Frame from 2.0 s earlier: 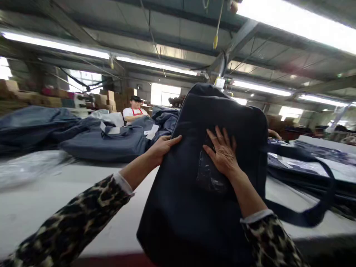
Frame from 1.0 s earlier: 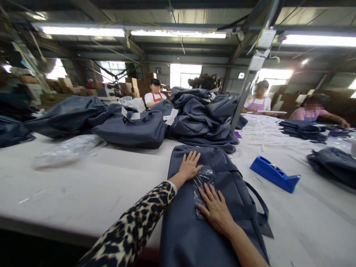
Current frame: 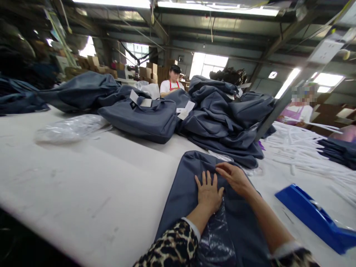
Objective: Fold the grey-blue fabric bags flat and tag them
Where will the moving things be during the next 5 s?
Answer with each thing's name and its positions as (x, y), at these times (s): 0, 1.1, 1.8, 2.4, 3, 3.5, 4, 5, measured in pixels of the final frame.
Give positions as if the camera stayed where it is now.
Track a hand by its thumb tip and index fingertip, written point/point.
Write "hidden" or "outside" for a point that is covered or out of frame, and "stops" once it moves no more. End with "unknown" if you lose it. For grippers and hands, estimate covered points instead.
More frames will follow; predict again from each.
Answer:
grey-blue fabric bag: (214, 215) (214, 215) (214, 215) (214, 215) (214, 215) (206, 244) (204, 246) (201, 243)
left hand: (223, 187)/(216, 174) (225, 204)/(221, 183) (227, 196)/(219, 181) (215, 183)/(214, 180) (198, 210)/(200, 210) (208, 232)/(211, 228) (228, 243)/(226, 238) (264, 226)/(275, 236)
right hand: (217, 170)/(214, 168) (190, 150)/(193, 152) outside (247, 236)/(238, 235) (238, 227)/(236, 221) (238, 226)/(234, 225) (227, 251)/(221, 240) outside

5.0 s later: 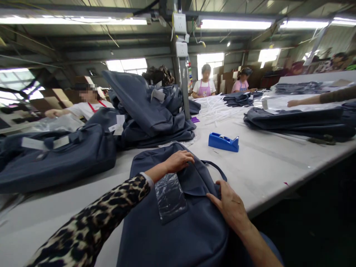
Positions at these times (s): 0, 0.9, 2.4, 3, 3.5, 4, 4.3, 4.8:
grey-blue fabric bag: (174, 208) (192, 204) (171, 206) (171, 206) (167, 208) (179, 217) (181, 219) (178, 214)
left hand: (189, 165)/(195, 166) (181, 158)/(172, 157) (164, 181)/(169, 170) (164, 199)/(158, 202) (155, 189)/(151, 196) (165, 185)/(159, 188) (165, 186)/(161, 186) (160, 169)/(155, 174)
right hand: (209, 193)/(215, 188) (230, 182)/(226, 170) (208, 183)/(222, 186) (204, 199)/(204, 185) (208, 186)/(218, 194) (205, 180)/(214, 187) (205, 180)/(213, 184) (215, 169)/(221, 171)

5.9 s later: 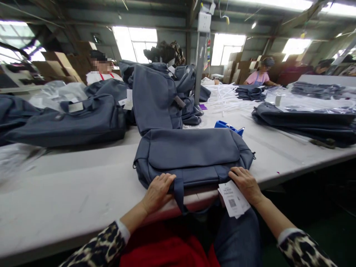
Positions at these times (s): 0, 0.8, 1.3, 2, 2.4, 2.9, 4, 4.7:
black and white hang tags: (234, 199) (222, 167) (222, 166) (217, 163) (217, 166) (224, 192) (231, 180) (218, 165)
left hand: (172, 191)/(176, 179) (176, 200)/(186, 189) (191, 189)/(198, 185) (214, 169)/(209, 163) (215, 166)/(213, 164) (211, 162)/(211, 162) (221, 182)/(228, 172) (213, 163)/(216, 171)
right hand: (233, 177)/(230, 177) (219, 169)/(220, 166) (219, 166)/(221, 164) (224, 163)/(224, 169) (221, 164)/(217, 166) (215, 168)/(213, 168) (235, 172)/(232, 174) (218, 169)/(227, 163)

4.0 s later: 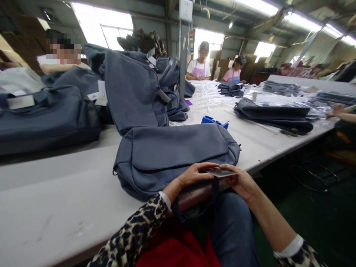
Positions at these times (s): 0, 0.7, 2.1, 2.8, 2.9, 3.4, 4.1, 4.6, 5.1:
black and white hang tags: (221, 172) (208, 158) (215, 155) (212, 160) (209, 159) (206, 158) stops
left hand: (213, 175)/(218, 165) (204, 157)/(207, 165) (199, 155)/(201, 161) (205, 160)/(207, 165) (206, 160)/(207, 166) (202, 157)/(206, 161) (182, 194)/(186, 181) (205, 177)/(209, 162) (203, 172)/(207, 162)
right hand: (225, 164)/(222, 166) (208, 163)/(217, 156) (224, 156)/(224, 160) (213, 158)/(212, 158) (209, 156)/(210, 156) (208, 153)/(211, 148) (204, 156)/(207, 153) (209, 162)/(209, 160) (199, 201)/(195, 196)

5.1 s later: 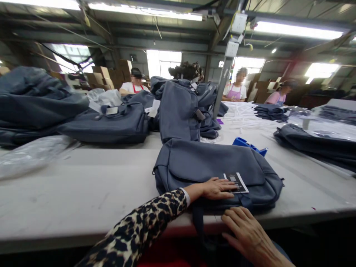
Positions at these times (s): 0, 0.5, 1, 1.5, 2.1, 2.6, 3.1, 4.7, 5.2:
grey-blue fabric bag: (214, 173) (214, 173) (209, 176) (206, 178) (204, 175) (204, 175) (197, 169) (317, 139) (317, 139)
grey-blue fabric bag: (179, 112) (179, 112) (179, 112) (179, 112) (179, 112) (179, 112) (179, 112) (179, 112) (182, 119)
left hand: (234, 198)/(239, 188) (230, 197)/(239, 189) (210, 155)/(211, 157) (217, 156)/(216, 144) (224, 171)/(224, 161) (223, 170)/(223, 161) (224, 164)/(223, 155) (229, 180)/(224, 168) (168, 126)/(160, 128)
right hand: (225, 230)/(221, 223) (236, 244)/(234, 251) (217, 159)/(218, 157) (214, 164)/(218, 162) (252, 206)/(247, 207) (238, 208)/(237, 208) (230, 181)/(230, 181) (281, 160)/(279, 160) unknown

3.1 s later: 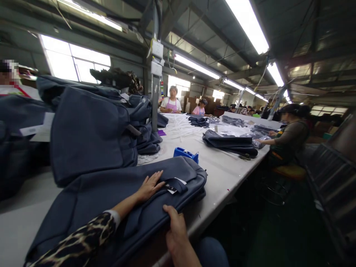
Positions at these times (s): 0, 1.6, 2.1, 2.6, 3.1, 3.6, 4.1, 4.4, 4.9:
grey-blue fabric bag: (125, 208) (216, 145) stops
grey-blue fabric bag: (92, 135) (92, 135) (101, 140) (131, 192) (138, 215) (126, 207) (129, 202) (124, 198) (129, 202)
left hand: (163, 182)/(163, 172) (171, 198)/(166, 185) (69, 156)/(50, 162) (131, 208)/(138, 223) (140, 255)/(140, 221) (85, 262)/(91, 239) (76, 241)/(97, 223) (73, 250)/(100, 225) outside/(18, 256)
right hand: (166, 205)/(167, 204) (206, 160)/(206, 160) unknown

